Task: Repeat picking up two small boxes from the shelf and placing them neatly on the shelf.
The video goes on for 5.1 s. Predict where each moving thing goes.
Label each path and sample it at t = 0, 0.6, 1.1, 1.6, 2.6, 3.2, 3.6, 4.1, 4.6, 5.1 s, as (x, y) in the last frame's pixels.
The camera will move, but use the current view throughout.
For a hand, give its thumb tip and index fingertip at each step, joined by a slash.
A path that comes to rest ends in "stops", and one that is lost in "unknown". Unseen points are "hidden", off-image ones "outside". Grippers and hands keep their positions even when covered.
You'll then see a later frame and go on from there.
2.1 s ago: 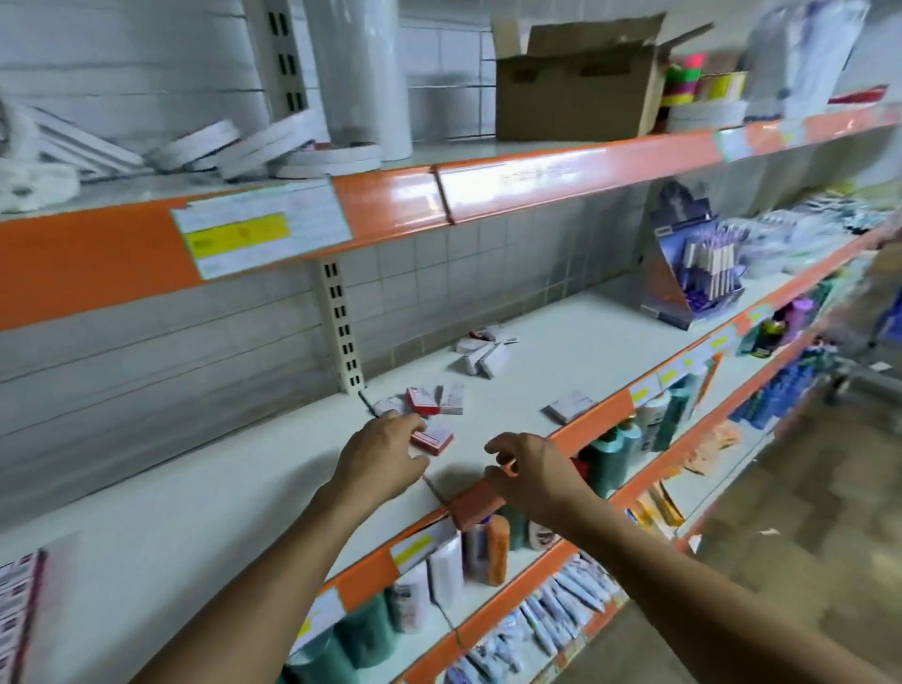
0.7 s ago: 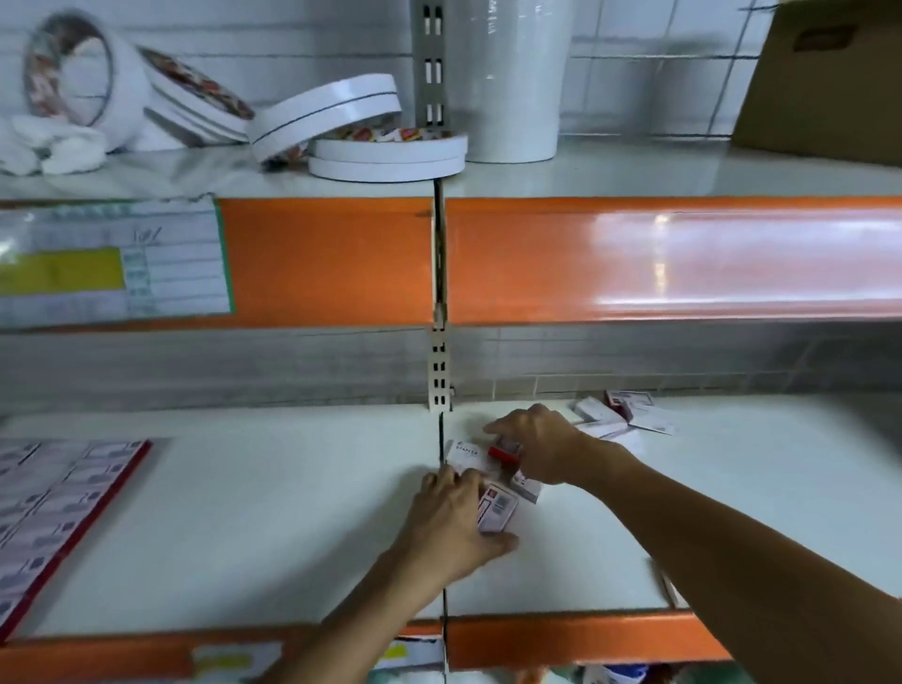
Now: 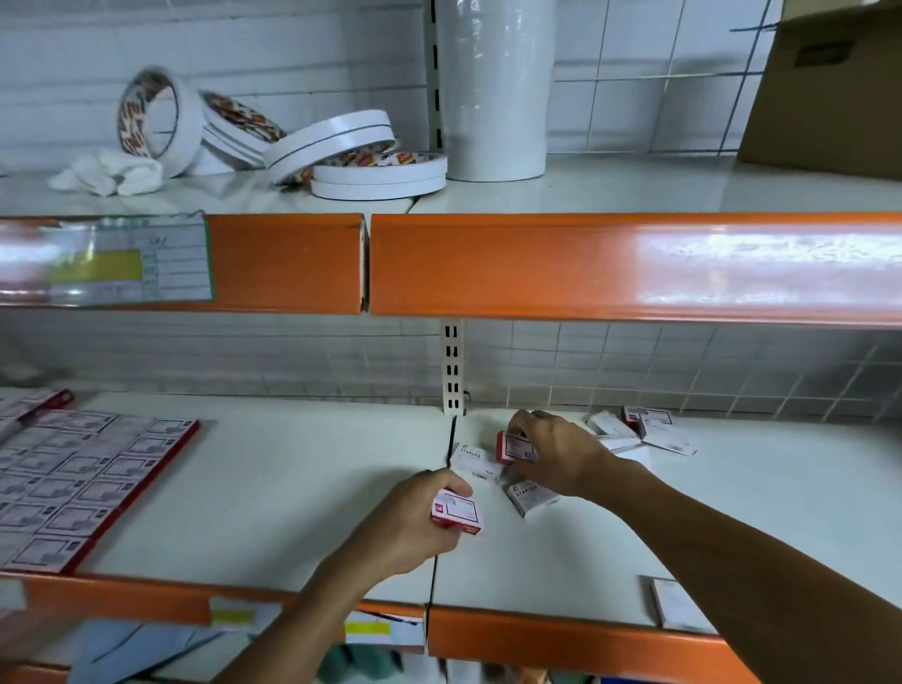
red and white staple box: (455, 511) (447, 530) (443, 527) (383, 515) (95, 553) (120, 542) (115, 557) (108, 557) (111, 549) (111, 549)
red and white staple box: (516, 447) (498, 460) (506, 477) (459, 478) (174, 519) (161, 499) (165, 496) (167, 501) (140, 522) (140, 524)
left hand: (459, 530)/(471, 492) (441, 519)/(477, 477) (425, 517)/(463, 490) (377, 537)/(369, 508) (73, 577)/(99, 513) (98, 560)/(124, 512) (88, 572)/(112, 535) (73, 569)/(110, 532) (46, 503)/(89, 473) (59, 492)/(97, 470)
right hand: (513, 463)/(515, 431) (483, 476)/(496, 446) (499, 492)/(503, 468) (449, 497)/(449, 465) (155, 540)/(171, 522) (133, 514)/(161, 497) (137, 514)/(162, 493) (139, 516)/(160, 494) (119, 523)/(135, 502) (170, 500)/(156, 493)

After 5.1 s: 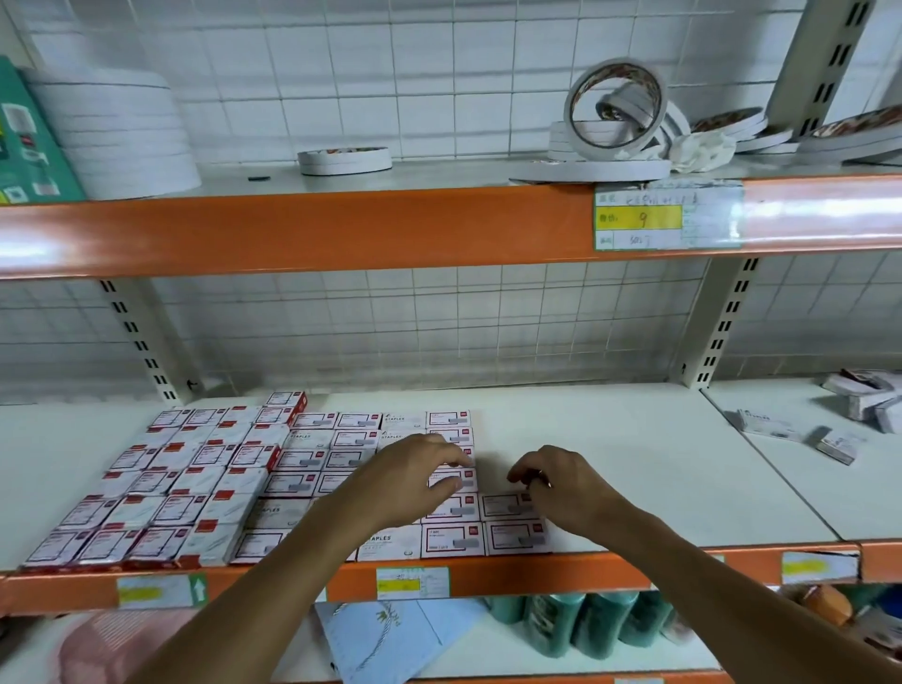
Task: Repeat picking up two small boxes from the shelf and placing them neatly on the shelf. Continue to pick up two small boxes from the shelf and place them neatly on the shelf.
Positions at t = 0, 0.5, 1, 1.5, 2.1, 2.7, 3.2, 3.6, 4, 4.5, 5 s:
white staple box: (769, 426) (769, 426) (769, 426) (760, 418) (822, 434) (872, 459) (873, 477) (896, 465) (839, 452) (715, 476) (538, 483)
white staple box: outside outside outside outside outside outside outside outside outside (797, 461) (632, 468)
left hand: (463, 477)/(474, 455) (589, 476)/(598, 461) (799, 490)/(798, 468) (860, 468)/(829, 432) (877, 464)/(866, 410) outside/(869, 432) (878, 466)/(894, 440) outside/(901, 440) (861, 464)/(843, 430) (735, 493)/(717, 455) (548, 508)/(530, 464)
right hand: (544, 478)/(509, 475) (658, 500)/(626, 484) outside/(892, 523) outside outside outside outside outside outside (835, 486)/(813, 454) (658, 495)/(645, 462)

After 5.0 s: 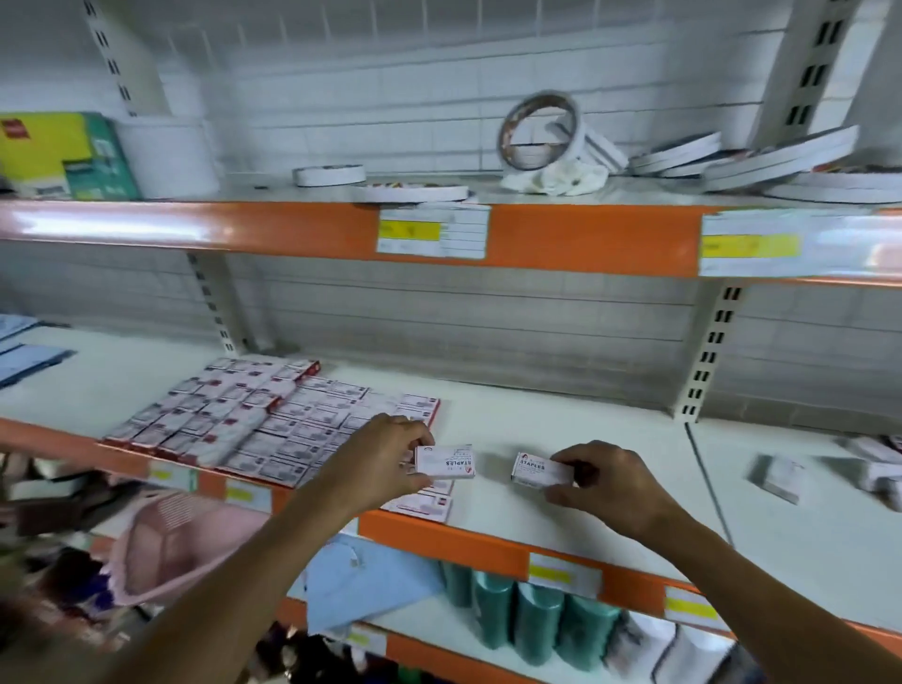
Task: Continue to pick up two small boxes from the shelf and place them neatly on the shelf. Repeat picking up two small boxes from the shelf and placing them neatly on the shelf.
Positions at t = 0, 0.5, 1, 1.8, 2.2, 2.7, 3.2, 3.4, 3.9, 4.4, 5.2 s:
white staple box: (444, 461) (372, 433) (398, 418) (431, 408) (447, 408) (448, 430) (441, 437) (442, 437) hidden hidden hidden
white staple box: (541, 471) (467, 444) (435, 448) (434, 455) (434, 455) (434, 455) (434, 455) (434, 455) (434, 455) hidden hidden
left hand: (433, 479)/(434, 441) (365, 452)/(364, 419) (389, 434)/(389, 406) (426, 410)/(443, 383) (441, 428)/(447, 401) (440, 431)/(460, 411) (428, 412)/(447, 422) (431, 413)/(448, 424) (499, 428)/(517, 435) (739, 527)/(757, 518) (856, 483)/(881, 454)
right hand: (550, 498)/(551, 467) (470, 461)/(481, 438) (438, 457)/(445, 439) (425, 394)/(428, 390) (455, 408)/(463, 397) (469, 432)/(470, 426) (470, 438)/(460, 430) (469, 440)/(462, 433) (533, 472)/(526, 458) (783, 600)/(773, 567) outside

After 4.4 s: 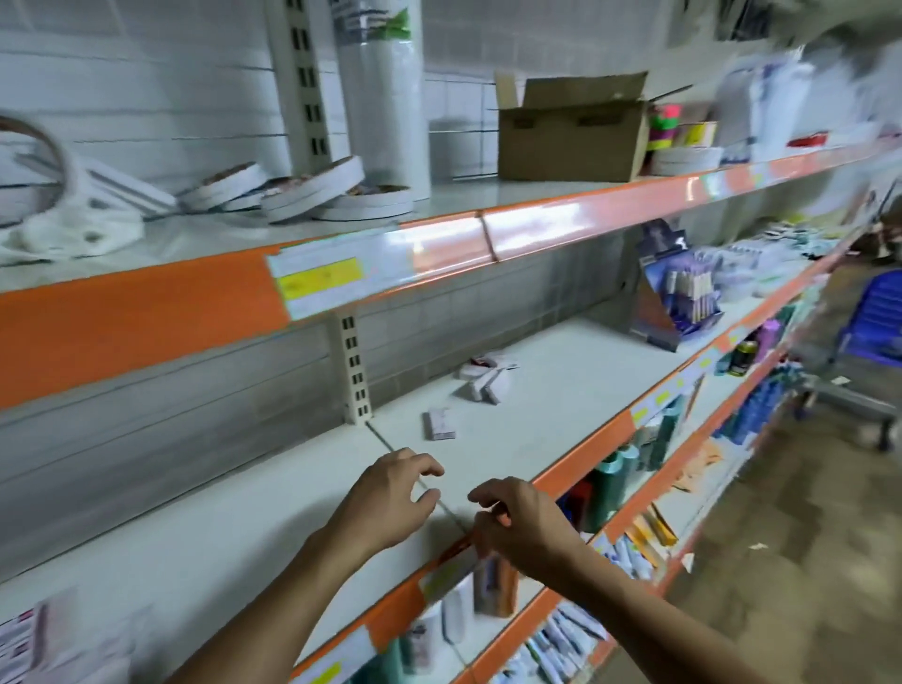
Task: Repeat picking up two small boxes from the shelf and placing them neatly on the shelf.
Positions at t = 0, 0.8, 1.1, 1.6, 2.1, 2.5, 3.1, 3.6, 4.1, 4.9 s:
white staple box: (481, 382) (481, 382) (483, 381) (496, 381) (514, 388) (514, 393) (524, 401) (518, 413) (506, 410) (344, 560)
white staple box: (498, 385) (498, 385) (502, 383) (519, 384) (549, 379) (551, 379) (549, 381) (553, 394) (552, 387) (409, 479)
left hand: (439, 487)/(445, 469) (476, 401)/(477, 375) (476, 398)/(479, 367) (492, 395)/(497, 379) (523, 397)/(511, 388) (535, 396)/(507, 381) (540, 408)/(513, 378) (530, 416)/(506, 394) (519, 418)/(502, 407) (361, 576)/(334, 558)
right hand: (484, 518)/(469, 498) (517, 422)/(529, 381) (492, 395)/(511, 359) (529, 396)/(516, 372) (570, 391)/(540, 363) (568, 390)/(545, 363) (556, 390)/(554, 383) (564, 366)/(539, 358) (564, 391)/(552, 384) (430, 494)/(414, 480)

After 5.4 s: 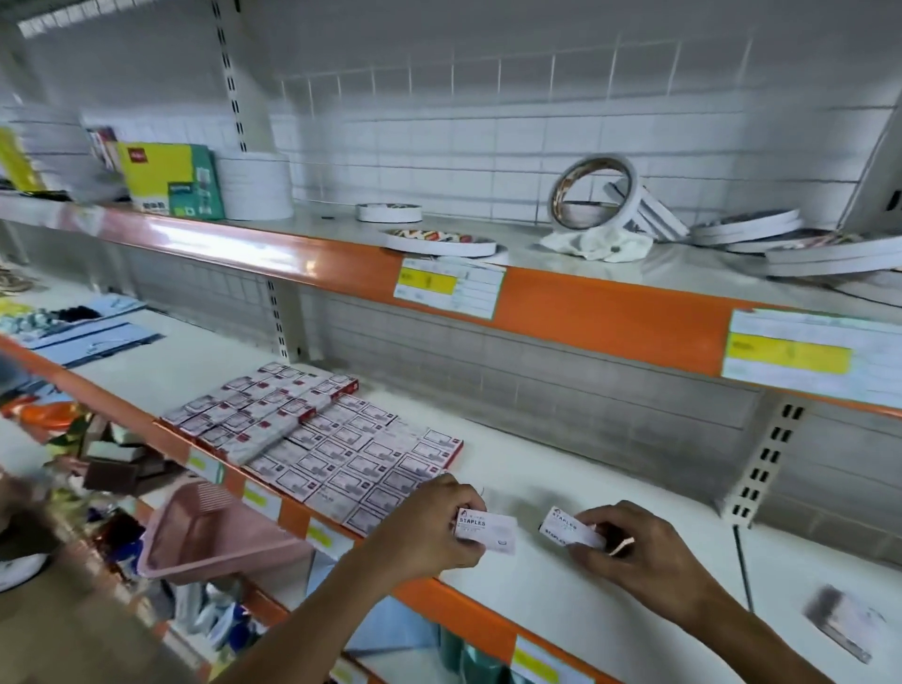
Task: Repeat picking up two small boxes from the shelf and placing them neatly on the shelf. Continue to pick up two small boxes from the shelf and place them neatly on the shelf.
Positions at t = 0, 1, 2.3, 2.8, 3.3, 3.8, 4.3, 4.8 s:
white staple box: (486, 530) (475, 459) (467, 471) stops
white staple box: (571, 530) (519, 454) (488, 443) (472, 453) (483, 458) stops
left hand: (476, 549)/(483, 520) (475, 469)/(480, 440) (450, 450)/(460, 442) (422, 423)/(434, 426) (463, 441)/(475, 440) (567, 502)/(582, 502) (790, 668)/(805, 654) outside/(863, 601)
right hand: (578, 559)/(574, 533) (516, 470)/(520, 451) (477, 445)/(489, 441) (476, 447)/(476, 439) (495, 461)/(503, 441) (608, 545)/(615, 521) outside outside

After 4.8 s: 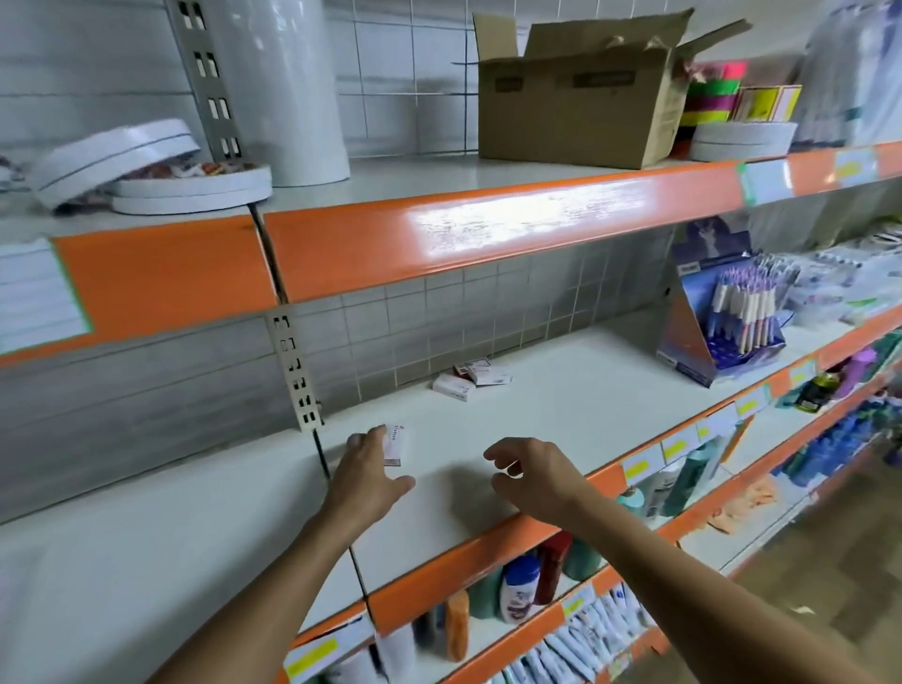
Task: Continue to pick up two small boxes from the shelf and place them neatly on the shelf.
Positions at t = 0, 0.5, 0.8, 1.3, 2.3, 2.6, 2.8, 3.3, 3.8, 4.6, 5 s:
white staple box: (390, 444) (411, 422) (413, 418) (415, 424) (429, 447) (421, 458) (420, 455) (350, 496) (163, 652) outside outside
white staple box: (452, 386) (452, 386) (452, 386) (456, 401) (465, 433) (474, 431) (475, 421) (407, 444) (250, 548) (70, 661) outside
left hand: (415, 478)/(386, 428) (428, 444)/(406, 405) (421, 426)/(403, 404) (445, 431)/(413, 411) (460, 449)/(417, 415) (458, 457)/(410, 427) (457, 455)/(407, 429) (393, 490)/(325, 467) (214, 651)/(115, 649) outside outside
right hand: (497, 474)/(485, 452) (502, 429)/(491, 412) (492, 403)/(478, 388) (448, 383)/(451, 382) (487, 421)/(449, 406) (498, 432)/(473, 416) (494, 431)/(486, 419) (424, 456)/(417, 444) (266, 573)/(252, 553) outside/(60, 669) outside

